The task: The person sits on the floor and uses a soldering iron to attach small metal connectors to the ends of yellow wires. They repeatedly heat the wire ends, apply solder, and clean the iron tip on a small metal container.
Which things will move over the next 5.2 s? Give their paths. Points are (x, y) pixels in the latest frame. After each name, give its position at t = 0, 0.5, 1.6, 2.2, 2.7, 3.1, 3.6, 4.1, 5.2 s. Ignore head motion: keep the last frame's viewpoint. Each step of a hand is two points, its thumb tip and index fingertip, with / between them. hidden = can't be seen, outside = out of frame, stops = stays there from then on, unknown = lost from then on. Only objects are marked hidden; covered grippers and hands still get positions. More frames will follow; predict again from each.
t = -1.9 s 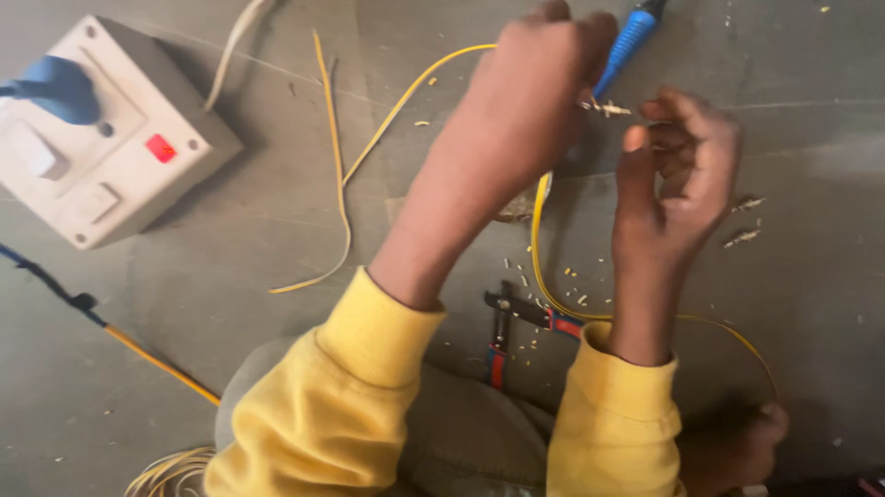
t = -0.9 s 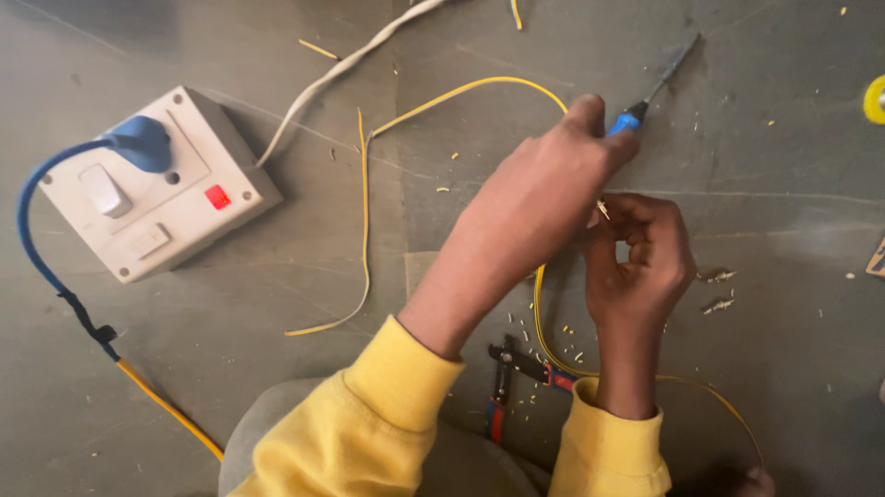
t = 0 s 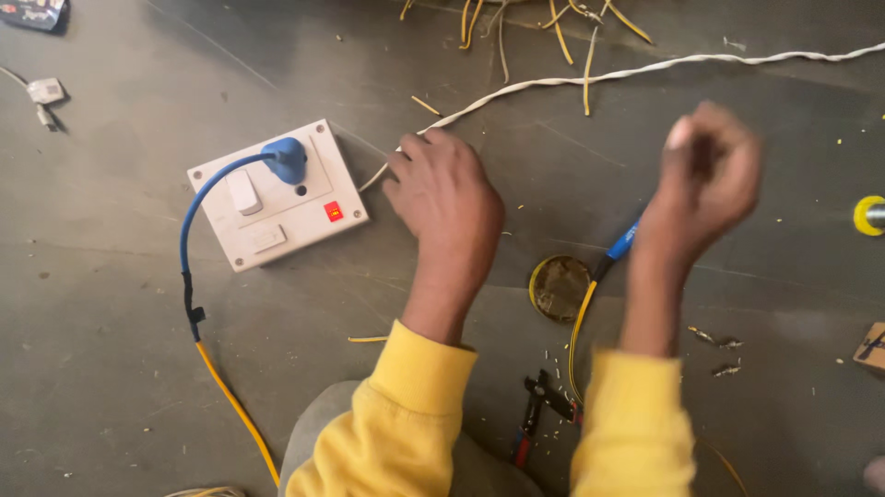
round flux tin: (560, 287) (560, 287) (643, 247) (631, 243) (649, 236) (658, 234) (653, 232) (664, 227) (644, 269)
short yellow wire: (371, 340) (380, 271) (575, 272) (556, 269) (544, 267) (457, 224) (464, 216) (460, 208) (482, 217)
small metal connector: (701, 334) (701, 334) (701, 334) (701, 334) (701, 334) (701, 334) (701, 334) (701, 334) (713, 309)
left hand: (457, 179)/(433, 154) (505, 141)/(497, 134) (636, 225)/(626, 222) (638, 216)/(627, 214) (633, 217)/(624, 214) (630, 220)/(624, 223) (646, 218)/(633, 211) (626, 214)/(622, 209) (597, 168)/(599, 168)
right hand: (684, 119)/(708, 113) (660, 278)/(681, 267) (589, 257)/(696, 241) (581, 253)/(676, 229) (586, 246)/(692, 235) (594, 246)/(701, 240) (592, 246)/(689, 233) (592, 243)/(697, 237) (691, 278)/(706, 272)

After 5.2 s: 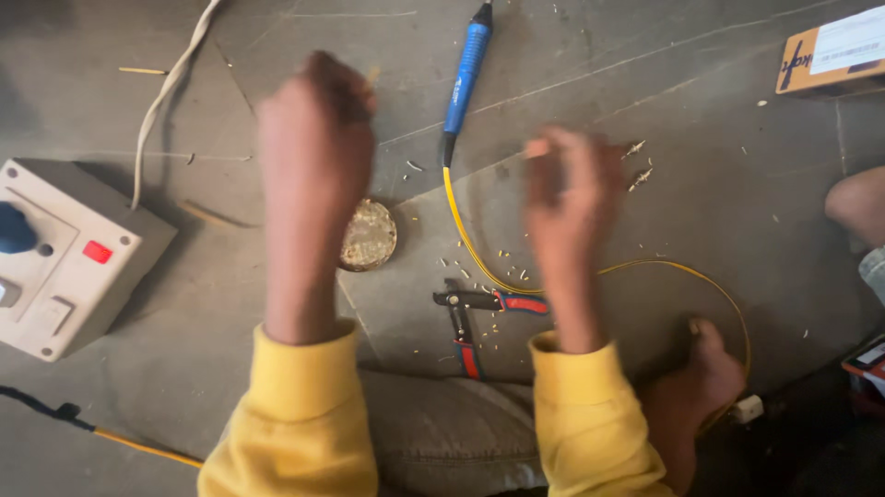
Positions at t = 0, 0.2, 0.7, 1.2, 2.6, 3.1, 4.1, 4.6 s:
blue soldering iron: (469, 69) (469, 69) (469, 69) (469, 69) (469, 69) (499, 72) (757, 15) (764, 12)
short yellow wire: (249, 226) (331, 195) (343, 187) (295, 163) stops
small metal connector: (583, 154) (589, 152) (576, 135) (443, 158) stops
left hand: (350, 92)/(353, 90) (428, 105)/(418, 88) (446, 93)/(445, 95) (406, 148)/(406, 145) (401, 137)/(399, 131) stops
right hand: (526, 152)/(537, 137) (596, 155)/(602, 136) (567, 147)/(576, 132) (455, 166)/(449, 155) (473, 139)/(478, 125) (510, 88)/(481, 50) (764, 21)/(777, 8) (770, 27)/(788, 9)

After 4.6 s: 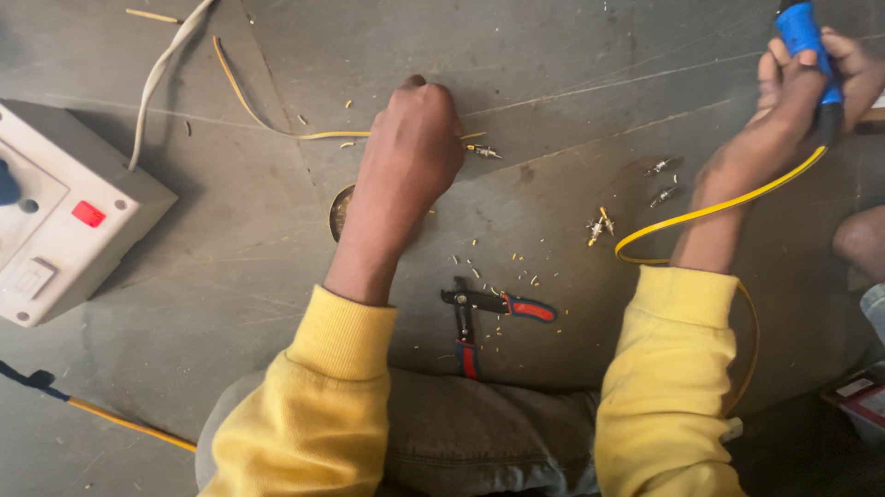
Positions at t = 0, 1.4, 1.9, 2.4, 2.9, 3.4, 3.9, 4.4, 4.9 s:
blue soldering iron: (806, 46) (639, 209) (664, 220) (633, 230) (598, 249) (595, 247) (598, 248) (661, 231) hidden
short yellow wire: (332, 134) (334, 135) (340, 147) (352, 151) (353, 151) (351, 151) (353, 150) (352, 152) (344, 147)
left hand: (442, 123)/(439, 123) (439, 124)/(438, 116) (442, 135)/(443, 128) (450, 142)/(453, 133) stops
right hand: (817, 61)/(836, 46) (670, 221)/(652, 209) (724, 245)/(687, 220) (659, 259)/(647, 223) (593, 274)/(605, 244) (588, 272)/(598, 243) (593, 272)/(601, 245) (655, 265)/(657, 233) (738, 152)/(744, 129)

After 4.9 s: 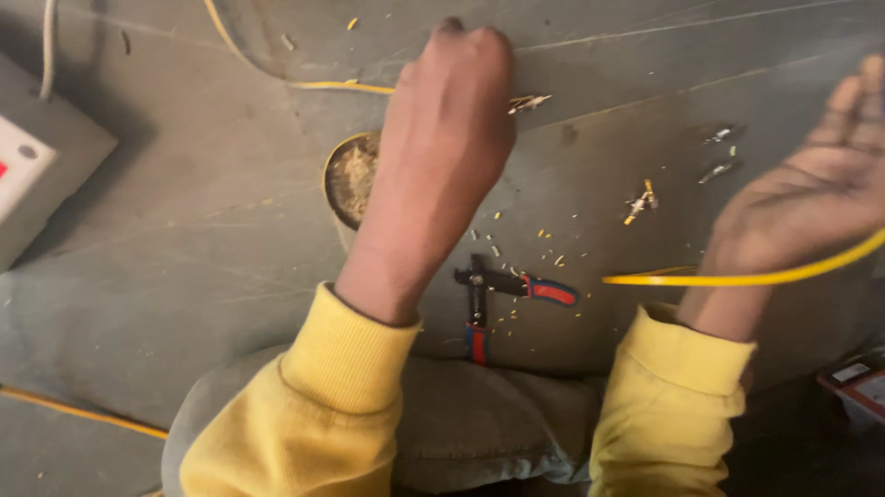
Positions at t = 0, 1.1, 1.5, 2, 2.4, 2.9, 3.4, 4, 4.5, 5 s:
blue soldering iron: hidden (878, 28) outside outside (815, 178) (701, 116) (618, 83) (617, 88) stops
short yellow wire: (339, 86) (319, 91) (322, 91) (324, 89) (330, 91) (334, 95) (336, 96) (336, 104) (336, 120) (339, 126)
left hand: (483, 86)/(486, 74) (467, 102)/(471, 97) (468, 102)/(473, 97) (470, 97)/(475, 96) (476, 102)/(476, 94) (478, 100)/(480, 91) (491, 89)/(493, 81) (494, 96)/(500, 88) (493, 89)/(503, 76) (492, 96)/(501, 88)
right hand: (846, 134)/(853, 102) (864, 87)/outside (872, 83)/outside outside outside/(843, 171) (662, 150)/(676, 129) (545, 119)/(547, 109) (543, 117)/(547, 106) (541, 125)/(546, 111) (544, 125)/(545, 109)

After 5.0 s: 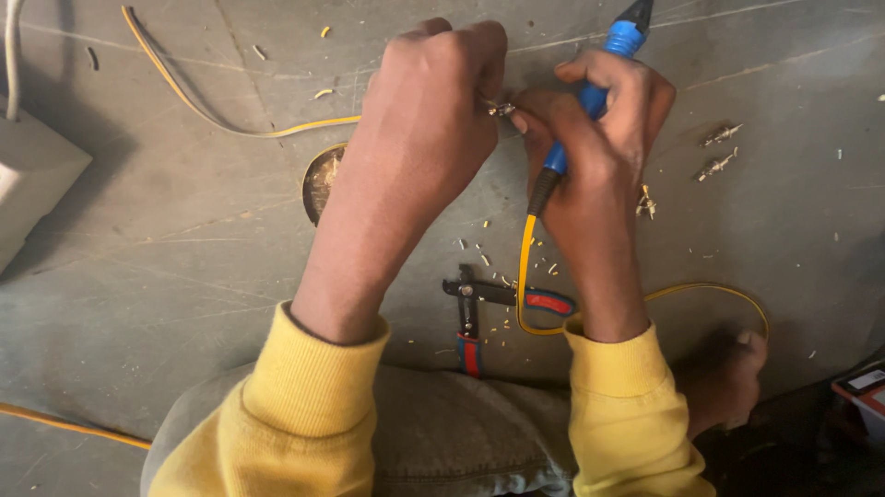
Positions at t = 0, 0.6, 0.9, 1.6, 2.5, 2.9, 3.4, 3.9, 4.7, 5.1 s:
blue soldering iron: (603, 80) (786, 153) (751, 183) (700, 226) (643, 250) (620, 261) (630, 261) (822, 186) (878, 74) outside
short yellow wire: (304, 127) (305, 128) (315, 107) (324, 103) (326, 106) (324, 104) (324, 104) (318, 103) (290, 96) (289, 92)
small metal connector: (502, 108) (508, 113) (510, 114) (511, 113) (512, 115) (511, 112) (516, 108) (521, 108) (510, 99) (509, 101)
right hand: (525, 119)/(524, 102) (780, 237)/(797, 182) unknown

